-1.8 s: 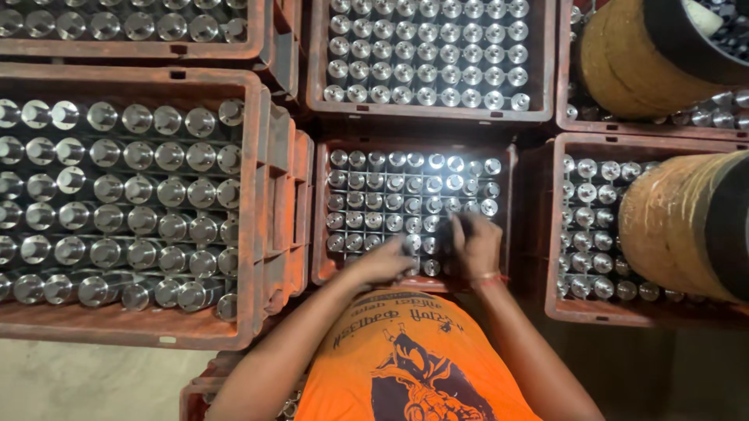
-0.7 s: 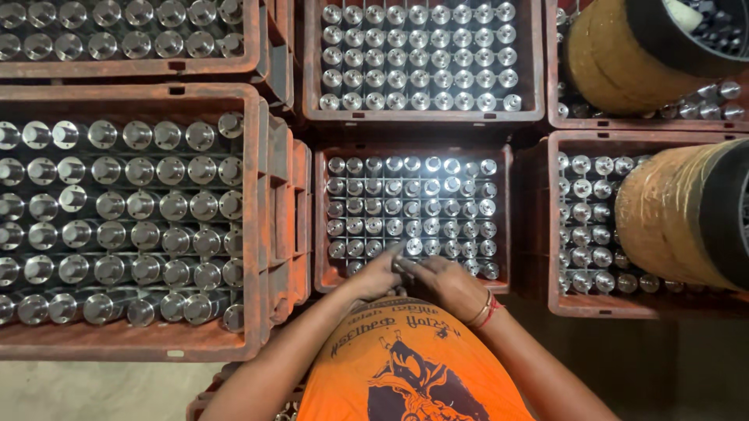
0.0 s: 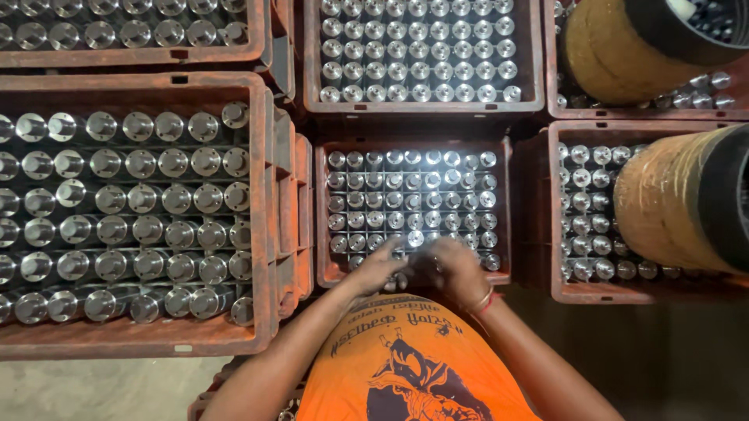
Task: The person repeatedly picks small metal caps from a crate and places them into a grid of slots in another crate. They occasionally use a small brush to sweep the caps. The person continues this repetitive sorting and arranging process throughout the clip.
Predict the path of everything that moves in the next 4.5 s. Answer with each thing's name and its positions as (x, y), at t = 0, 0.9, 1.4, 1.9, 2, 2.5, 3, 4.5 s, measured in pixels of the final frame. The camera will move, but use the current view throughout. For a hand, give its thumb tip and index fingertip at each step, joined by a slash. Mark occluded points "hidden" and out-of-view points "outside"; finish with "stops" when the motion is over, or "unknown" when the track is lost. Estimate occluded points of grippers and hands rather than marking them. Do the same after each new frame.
handful of small metal caps: (399, 271) (389, 280) (384, 270) (388, 264) (390, 266) (375, 273) (371, 262) (366, 253)
left hand: (405, 263)/(407, 243) (391, 289)/(401, 282) (391, 267)/(397, 265) (394, 260)/(392, 247) (394, 267)/(392, 250) (381, 256)/(384, 252) (380, 250)/(384, 255) (365, 249)/(363, 240)
right hand: (425, 257)/(423, 248) (480, 273)/(484, 261) outside/(589, 395) (395, 279)/(386, 255) (401, 277)/(393, 260) (405, 223)/(405, 221) (410, 256)/(409, 232) (389, 255)/(380, 229)

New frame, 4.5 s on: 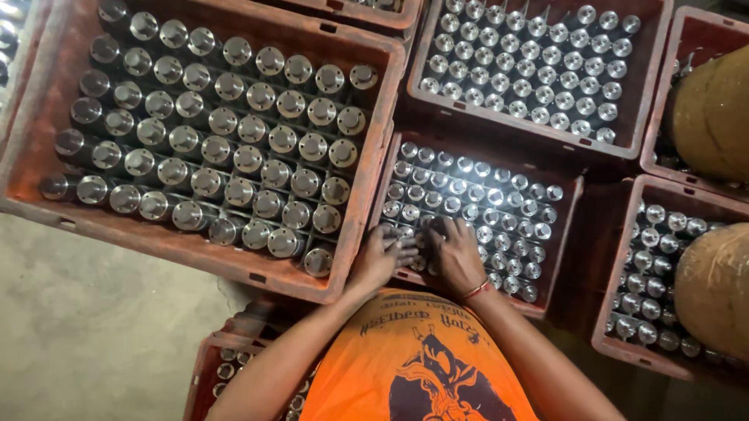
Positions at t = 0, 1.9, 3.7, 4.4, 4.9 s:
handful of small metal caps: hidden hidden outside (446, 254) (436, 259)
left hand: (401, 243)/(400, 234) (405, 251)/(404, 237) (602, 280)/(592, 261) (439, 212)/(462, 218) (437, 244)/(447, 246)
right hand: (427, 255)/(427, 228) outside outside (465, 240)/(456, 230) (467, 227)/(470, 215)

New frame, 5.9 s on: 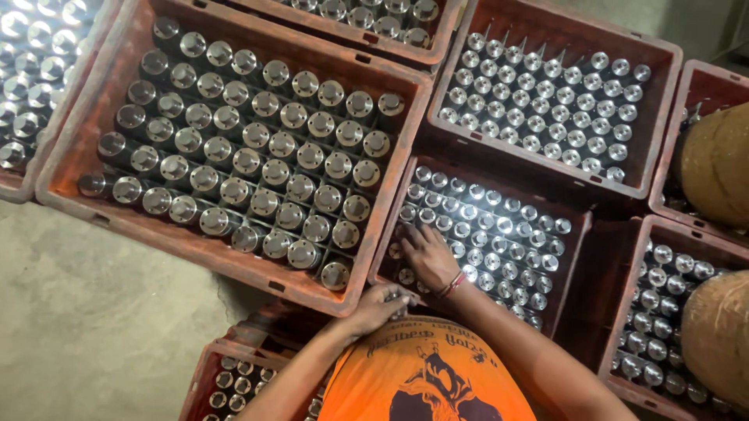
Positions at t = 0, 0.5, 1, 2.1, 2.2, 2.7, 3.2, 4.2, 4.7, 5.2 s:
handful of small metal caps: (398, 304) (400, 303) (393, 307) (390, 312) (388, 313) (380, 308) (392, 311) (409, 309) (399, 306) (420, 302)
left hand: (407, 298)/(412, 303) (405, 288)/(408, 301) (405, 299)/(406, 309) (398, 310)/(397, 317) (389, 314)/(391, 319) (390, 304)/(390, 300) (396, 298)/(404, 305) (415, 293)/(418, 318) (407, 297)/(411, 304) (431, 293)/(426, 285)
right hand: (409, 251)/(404, 234) (406, 305)/(398, 271) (399, 252)/(400, 245) (415, 261)/(414, 254) (412, 275)/(414, 257) (402, 288)/(401, 270) (416, 292)/(411, 279) (424, 302)/(422, 292) (437, 299)/(445, 267) (436, 309)/(432, 290)

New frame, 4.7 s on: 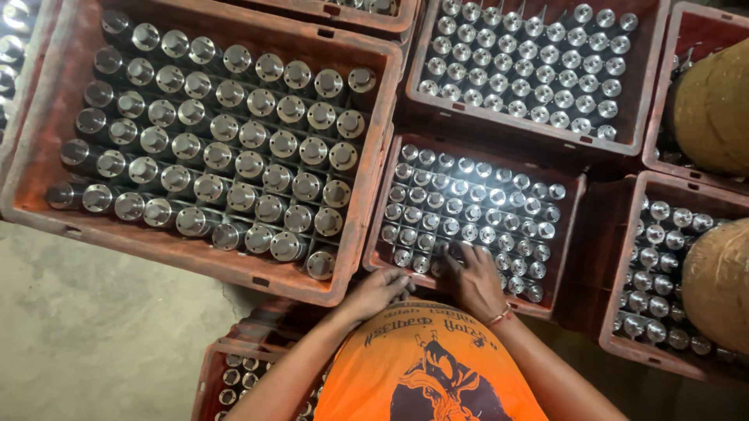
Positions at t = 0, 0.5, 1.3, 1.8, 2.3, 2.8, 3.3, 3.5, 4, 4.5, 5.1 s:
handful of small metal caps: (400, 289) (421, 283) (415, 281) (426, 283) (417, 285) (416, 280) (414, 289) (411, 287) (410, 285) (416, 286) (418, 287)
left hand: (408, 279)/(412, 286) (432, 272)/(426, 265) (425, 280)/(432, 279) (431, 290)/(424, 276) (422, 291)/(430, 292) (428, 284)/(419, 278) (420, 297)/(426, 298) (421, 299)/(424, 296) (421, 294)/(417, 285) (418, 288)/(422, 285) (431, 285)/(436, 293)
right hand: (437, 278)/(442, 246) (437, 288)/(431, 269) (460, 267)/(471, 234) (450, 272)/(447, 272) (470, 269)/(478, 236) (454, 263)/(456, 265) (510, 247)/(510, 235) (501, 256)/(503, 238) (452, 278)/(459, 260) (449, 271)/(451, 264) (433, 294)/(427, 272)

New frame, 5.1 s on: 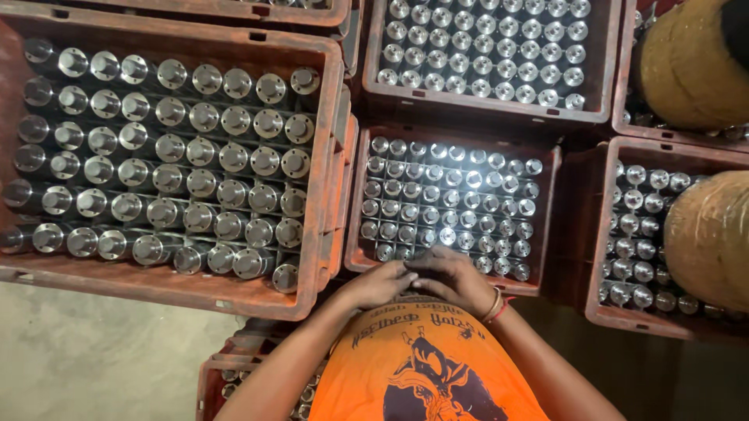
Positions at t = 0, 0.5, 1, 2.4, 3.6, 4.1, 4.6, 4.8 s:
handful of small metal caps: (406, 280) (403, 279) (404, 274) (424, 272) (423, 274) (417, 263) (425, 272) (422, 281)
left hand: (419, 276)/(425, 283) (410, 259)/(412, 284) (414, 269)/(416, 279) (433, 283)/(426, 267) (433, 283)/(428, 274) (428, 270)/(428, 261) (437, 279)/(437, 263) (426, 293)/(430, 284)
right hand: (418, 286)/(410, 264) (447, 236)/(453, 231) (451, 262)/(451, 243) (440, 272)/(435, 279) (478, 241)/(480, 241) (508, 246)/(509, 228) (437, 285)/(437, 268) (508, 241)/(510, 234)

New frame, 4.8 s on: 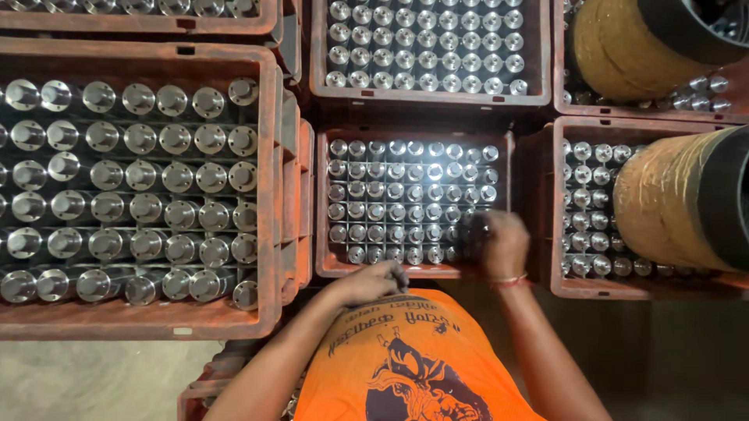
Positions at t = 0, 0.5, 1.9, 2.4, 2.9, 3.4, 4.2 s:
handful of small metal caps: (397, 278) (385, 277) (407, 271) (407, 261) (416, 258) (379, 256) hidden
left hand: (402, 289)/(406, 280) (389, 287)/(397, 285) (407, 273)/(415, 269) (417, 262)/(418, 259) (427, 265)/(420, 249) (383, 260)/(390, 254) (374, 259)/(381, 254)
right hand: (473, 228)/(474, 222) (491, 221)/(491, 217) (468, 232)/(474, 235) (464, 250)/(468, 239) (457, 247)/(462, 247) (484, 251)/(488, 243) (414, 245)/(420, 234)

